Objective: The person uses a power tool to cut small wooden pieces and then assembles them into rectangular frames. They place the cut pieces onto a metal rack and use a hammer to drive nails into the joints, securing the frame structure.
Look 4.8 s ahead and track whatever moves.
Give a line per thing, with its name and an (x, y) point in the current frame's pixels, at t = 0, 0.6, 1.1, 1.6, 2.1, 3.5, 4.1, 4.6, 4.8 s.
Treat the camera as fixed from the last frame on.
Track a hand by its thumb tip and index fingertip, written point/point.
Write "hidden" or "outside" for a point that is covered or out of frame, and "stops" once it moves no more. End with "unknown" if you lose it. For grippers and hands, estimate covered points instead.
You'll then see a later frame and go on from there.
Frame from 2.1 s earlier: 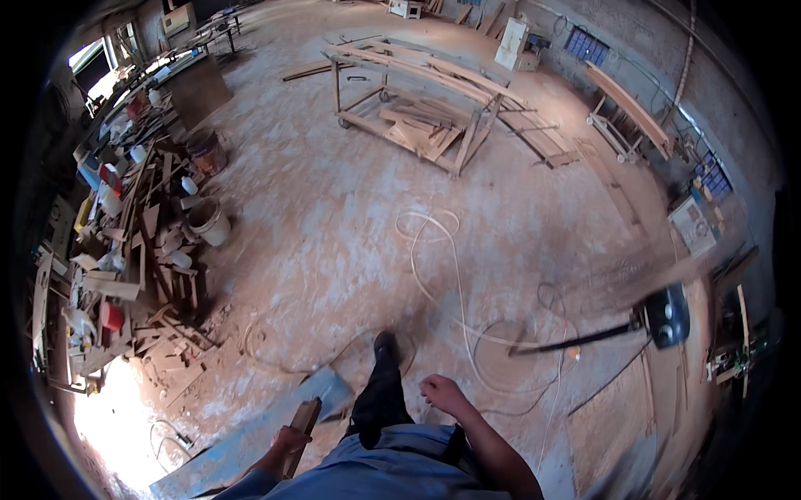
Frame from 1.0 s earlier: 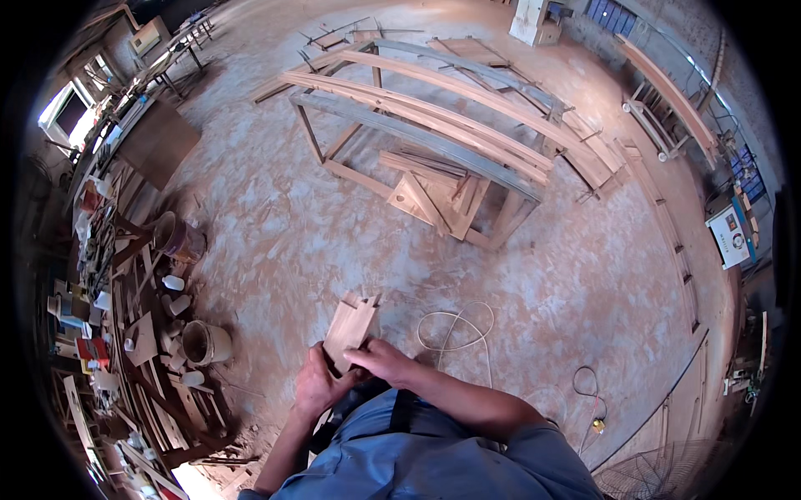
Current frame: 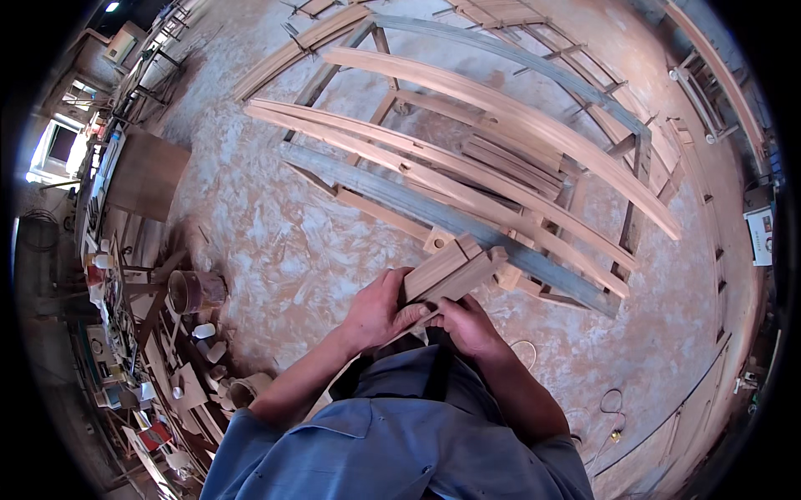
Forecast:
pair of short tenoned wooden pieces: (451, 275) (492, 203) (493, 223) (506, 278) (504, 282) (503, 285) (498, 295) (506, 291) (506, 286)
long grooved wooden rail with mortises: (453, 162) (453, 162) (453, 162) (430, 164) (430, 181) (440, 202) stops
long mortised wooden rail with round hole: (443, 184) (443, 184) (443, 184) (443, 184) (443, 184) (433, 194) (430, 193) (419, 189) (419, 188)
left hand: (427, 309)/(411, 271) (444, 210)/(446, 177) (389, 174)/(400, 152) (395, 150)/(403, 138) (399, 161)/(401, 153) (381, 175)/(392, 162) (382, 179)/(396, 165) (388, 181)/(402, 167) (388, 181)/(403, 167)
right hand: (439, 297)/(427, 284) (504, 213)/(497, 207) (519, 224)/(518, 217) (550, 275)/(539, 265) (547, 277)/(536, 268) (536, 286)/(526, 280) (539, 295)/(529, 290) (544, 287)/(533, 279) (544, 283)/(532, 275)

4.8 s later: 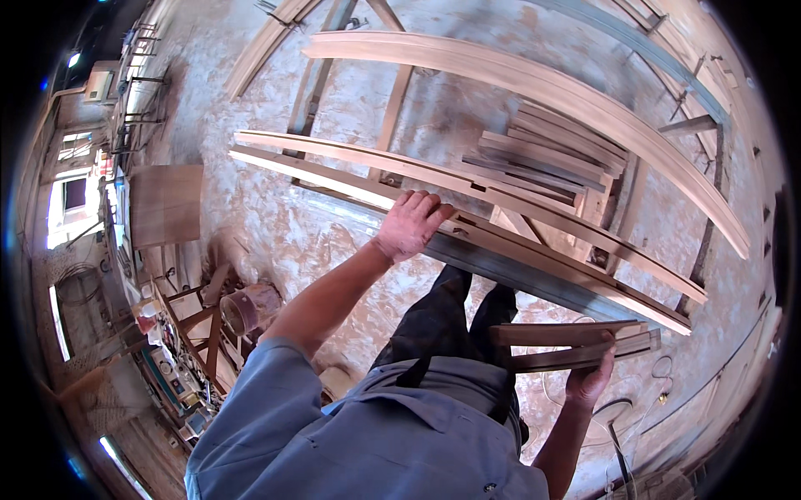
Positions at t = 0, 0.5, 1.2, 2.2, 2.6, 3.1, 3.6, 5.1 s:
pair of short tenoned wooden pieces: (576, 346) (568, 345) (568, 344) (583, 339) (581, 333) (576, 328) (567, 334) (564, 332)
long mortised wooden rail with round hole: (476, 231) (484, 235) (515, 239) (484, 228) (483, 229) (480, 228) stops
left hand: (435, 225)/(451, 208) (429, 225)/(450, 207) (444, 224)/(454, 206) (454, 228)/(459, 209) (455, 229)/(461, 211) (457, 231)/(464, 212) (455, 230)/(464, 213) (465, 225)/(464, 216)
right hand: (614, 349)/(603, 332) (608, 347)/(598, 329) (594, 349)/(588, 335) (625, 340)/(616, 329) (624, 334)/(615, 322) (617, 334)/(607, 324) (609, 338)/(599, 324) (608, 334)/(596, 324)

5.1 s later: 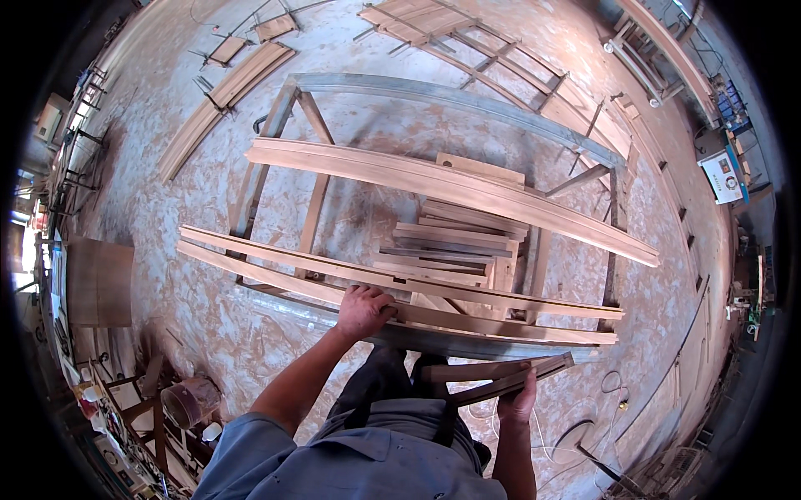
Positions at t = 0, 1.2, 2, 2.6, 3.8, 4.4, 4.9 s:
pair of short tenoned wooden pieces: (496, 379) (504, 384) (499, 378) (493, 375) (524, 378) (482, 389) (313, 353)
long mortised wooden rail with round hole: (400, 312) (405, 311) (399, 310) (400, 310) (414, 307) (361, 301) (361, 301)
left hand: (392, 310)/(391, 303) (383, 316)/(389, 299) (387, 313)/(390, 301) (394, 313)/(390, 301) (382, 302)/(384, 293) (363, 338)/(365, 315) (215, 422)/(218, 421)
right hand: (535, 370)/(521, 365) (542, 374)/(529, 368) (539, 368)/(524, 364) (532, 364)/(519, 361) (559, 369)/(546, 366) (522, 381)/(508, 378) (334, 329)/(331, 324)

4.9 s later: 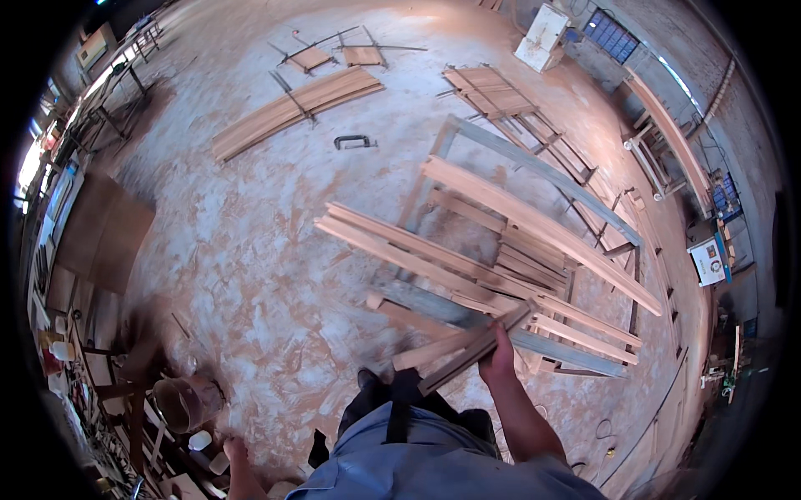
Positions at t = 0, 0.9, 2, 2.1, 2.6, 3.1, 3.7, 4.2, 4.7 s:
pair of short tenoned wooden pieces: (463, 349) (323, 224) (324, 128) (333, 125) (367, 102) (397, 96) (426, 88) (422, 69) (415, 67)
left hand: (237, 435)/(241, 435) (196, 317)/(198, 316) (218, 160)/(219, 163) (220, 156)/(221, 159) (277, 108)/(277, 111) (322, 80)/(323, 83) (367, 70)/(367, 74) (408, 51)/(412, 53) (408, 56)/(416, 60)
right hand: (498, 323)/(489, 321) (352, 206)/(348, 208) (354, 124)/(349, 125) (364, 121)/(358, 123) (396, 98)/(389, 101) (420, 98)/(413, 99) (447, 88)/(442, 91) (438, 67)/(434, 72) (428, 65)/(424, 70)

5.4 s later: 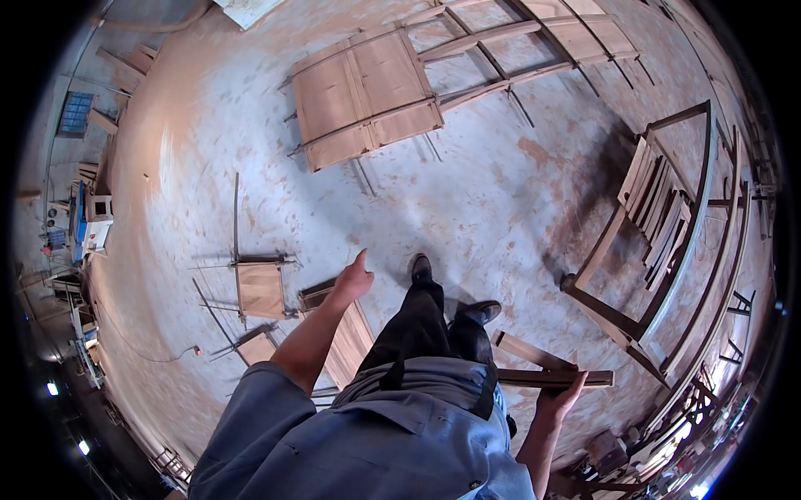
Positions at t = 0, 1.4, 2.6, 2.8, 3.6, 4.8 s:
pair of short tenoned wooden pieces: (551, 369) (534, 430) (554, 483) (565, 489) (604, 484) (686, 416)
long grooved wooden rail with mortises: (726, 256) (726, 256) (726, 256) (726, 256) (712, 334) (696, 287)
left hand: (370, 275)/(362, 252) (428, 222)/(420, 188) (566, 360)/(568, 344) (576, 371)/(576, 355) (638, 395)/(633, 392) (617, 405)/(607, 405)
right hand: (589, 372)/(575, 367) (557, 455)/(552, 446) outside/(553, 494) outside/(565, 499) (607, 496)/(606, 490) (695, 419)/(692, 417)

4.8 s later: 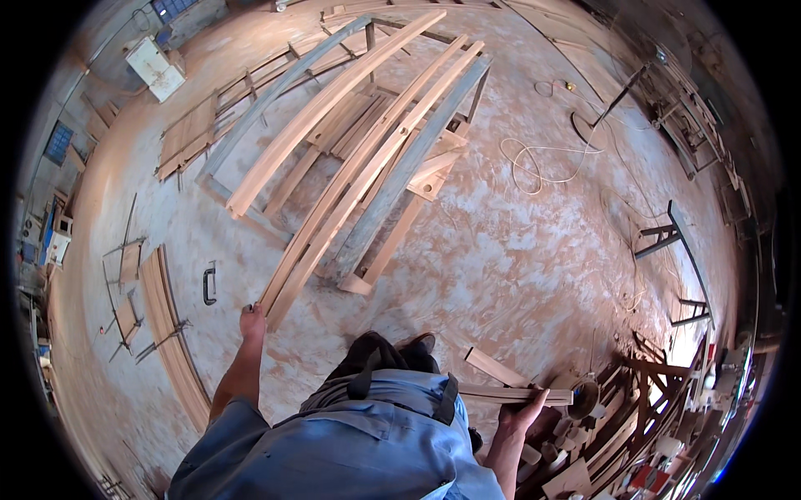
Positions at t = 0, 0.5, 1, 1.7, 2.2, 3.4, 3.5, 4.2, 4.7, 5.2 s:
pair of short tenoned wooden pieces: (511, 384) (537, 335) (548, 263) (526, 164) (528, 146) (514, 155) (514, 156) (514, 158) (513, 151) (511, 143)
long grooved wooden rail with mortises: (359, 151) (373, 148) (394, 146) (387, 170) (383, 170) (386, 164) (386, 165) (385, 166) (391, 170) (393, 187)
left hand: (257, 302)/(254, 307) (285, 277)/(275, 267) (347, 183)/(337, 177) (369, 173)/(355, 160) (362, 168)/(354, 163) (359, 170)/(351, 167) (359, 170)/(351, 167) (360, 168)/(351, 166) (369, 173)/(360, 160) (382, 157)/(376, 148)
right hand: (549, 390)/(535, 387) (572, 332)/(559, 331) (585, 253)/(569, 253) (549, 142)/(537, 152) (546, 122)/(535, 130) (531, 130)/(522, 139) (532, 131)/(522, 140) (533, 133)/(523, 141) (529, 126)/(519, 135) (526, 118)/(516, 127)

